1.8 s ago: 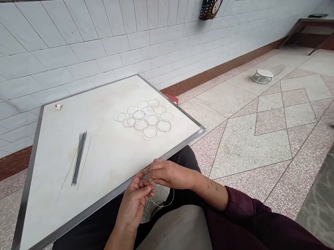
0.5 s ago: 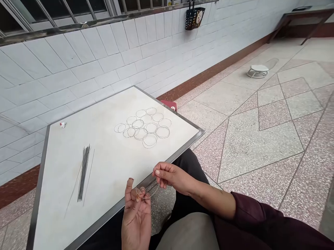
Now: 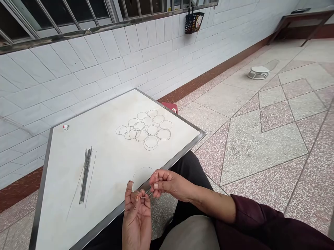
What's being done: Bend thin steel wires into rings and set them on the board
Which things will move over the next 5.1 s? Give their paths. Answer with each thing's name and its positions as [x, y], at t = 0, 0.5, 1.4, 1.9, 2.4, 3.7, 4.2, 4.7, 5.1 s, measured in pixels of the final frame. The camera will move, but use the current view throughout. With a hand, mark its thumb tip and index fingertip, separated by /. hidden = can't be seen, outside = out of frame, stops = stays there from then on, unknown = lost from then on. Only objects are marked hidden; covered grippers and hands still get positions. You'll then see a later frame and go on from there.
thin steel wire ring: [144, 181] [147, 179] [154, 181] [160, 164] [165, 149] [165, 146] stops
left hand: [138, 195]/[128, 183] [142, 195]/[132, 182] [149, 189]/[139, 180] [155, 173]/[148, 165] [146, 173]/[143, 167] [98, 192]/[100, 188] [86, 196]/[89, 186] [87, 181]/[90, 169] [87, 177]/[88, 170]
right hand: [153, 188]/[151, 184] [155, 213]/[149, 160] [154, 208]/[148, 164] [156, 180]/[157, 150] [159, 158]/[164, 137] [144, 201]/[141, 202] [143, 200]/[138, 203] [144, 199]/[140, 201] [143, 200]/[140, 200]

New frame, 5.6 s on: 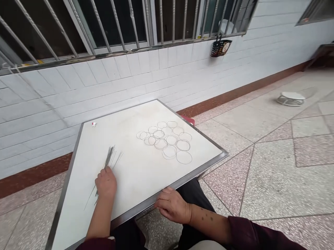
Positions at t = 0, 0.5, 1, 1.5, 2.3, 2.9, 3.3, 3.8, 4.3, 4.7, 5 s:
thin steel wire: hidden hidden [104, 170] [131, 166] [148, 188] [148, 200] [149, 201] [145, 203] [154, 204] [157, 221] [161, 240]
left hand: [114, 173]/[110, 168] [116, 171]/[112, 166] [107, 171]/[109, 164] [131, 171]/[127, 164] [141, 193]/[139, 184] [133, 201]/[135, 193] [136, 202]/[138, 194] [131, 206]/[134, 197] [134, 208]/[138, 202] [136, 215]/[144, 217] [144, 227]/[156, 237]
right hand: [159, 208]/[155, 208] [158, 208]/[154, 209] [158, 208]/[155, 208] [152, 187]/[147, 185] [161, 177]/[158, 179] [157, 192]/[155, 196] [162, 192]/[157, 185] [165, 188]/[158, 180] [169, 186]/[161, 176] [172, 195]/[158, 183] [172, 210]/[155, 197]

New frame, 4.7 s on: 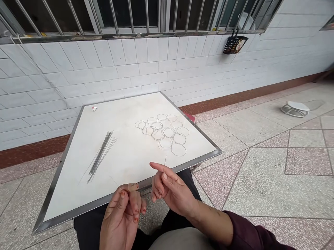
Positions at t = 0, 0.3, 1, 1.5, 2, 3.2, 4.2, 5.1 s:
thin steel wire: [145, 197] [146, 211] [149, 223] [153, 228] [151, 223] [149, 209] [154, 212] [157, 208]
left hand: [126, 189]/[133, 192] [133, 199]/[142, 209] [136, 207]/[145, 225] [140, 217]/[150, 229] [144, 218]/[155, 238] [124, 201]/[135, 217] [143, 207]/[151, 213] [149, 205]/[153, 210]
right hand: [162, 176]/[151, 165] [160, 189]/[145, 176] [158, 201]/[140, 185] [157, 219]/[134, 212] [158, 223]/[137, 211] [158, 195]/[146, 195] [157, 204]/[142, 203] [158, 201]/[147, 204]

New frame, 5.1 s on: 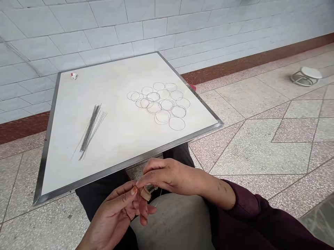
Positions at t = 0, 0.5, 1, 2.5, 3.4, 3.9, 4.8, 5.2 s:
thin steel wire: [150, 191] [154, 189] [154, 196] [151, 192] [149, 184] [129, 181] [132, 174] [129, 175]
left hand: [140, 189]/[146, 192] [143, 189]/[147, 191] [141, 187]/[146, 192] [140, 201]/[140, 207] [137, 200]/[136, 207] [122, 195]/[121, 194] [126, 192]/[122, 189] [122, 193]/[120, 189]
right hand: [151, 183]/[138, 188] [151, 183]/[141, 185] [148, 185]/[141, 186] [142, 182]/[136, 181] [148, 162]/[146, 156] [147, 191]/[139, 164] [142, 193]/[145, 186] [147, 185]/[143, 177]

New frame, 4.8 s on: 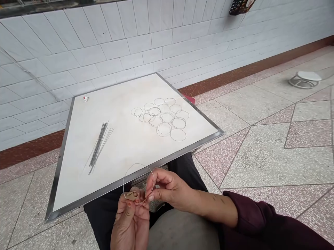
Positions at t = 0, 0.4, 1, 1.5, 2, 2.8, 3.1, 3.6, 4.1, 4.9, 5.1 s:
thin steel wire: [138, 183] [136, 183] [139, 182] [143, 186] [144, 186] [143, 189] [144, 192] [150, 195] [148, 197] [157, 200] [161, 204]
left hand: [133, 199]/[130, 197] [130, 200]/[128, 197] [131, 198]/[128, 195] [135, 199]/[132, 195] [136, 199]/[132, 195] [133, 198]/[133, 196] [135, 198]/[135, 196] [142, 201]/[142, 200] [140, 202]/[137, 200] [148, 203]/[150, 204] [150, 202]/[151, 200]
right hand: [147, 199]/[150, 193] [151, 191]/[148, 185] [151, 182]/[148, 182] [153, 175]/[146, 174] [152, 175]/[149, 175] [151, 174]/[150, 181] [154, 180]/[152, 184] [154, 178]/[151, 188] [156, 180]/[151, 187] [149, 191]/[145, 196] [148, 198]/[142, 201]

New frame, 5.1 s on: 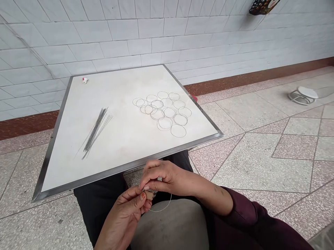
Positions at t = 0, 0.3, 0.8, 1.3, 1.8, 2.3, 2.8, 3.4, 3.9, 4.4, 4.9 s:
thin steel wire: [157, 196] [154, 193] [147, 189] [135, 183] [150, 195] [151, 196] [156, 198] [154, 195] [152, 198] [153, 196] [152, 195]
left hand: [146, 193]/[147, 191] [143, 192]/[142, 195] [135, 192]/[136, 194] [126, 189]/[122, 190] [138, 195]/[139, 199] [141, 195]/[143, 197] [145, 191]/[145, 194] [143, 189]/[144, 195] [142, 189]/[143, 195] stops
right hand: [145, 188]/[139, 191] [147, 179]/[143, 182] [150, 173]/[148, 175] [149, 174]/[147, 175] [141, 187]/[136, 184] [139, 188]/[133, 191] [144, 190]/[144, 190] [144, 188]/[140, 186] [147, 185]/[144, 188] [144, 188]/[139, 190] [149, 174]/[141, 180]

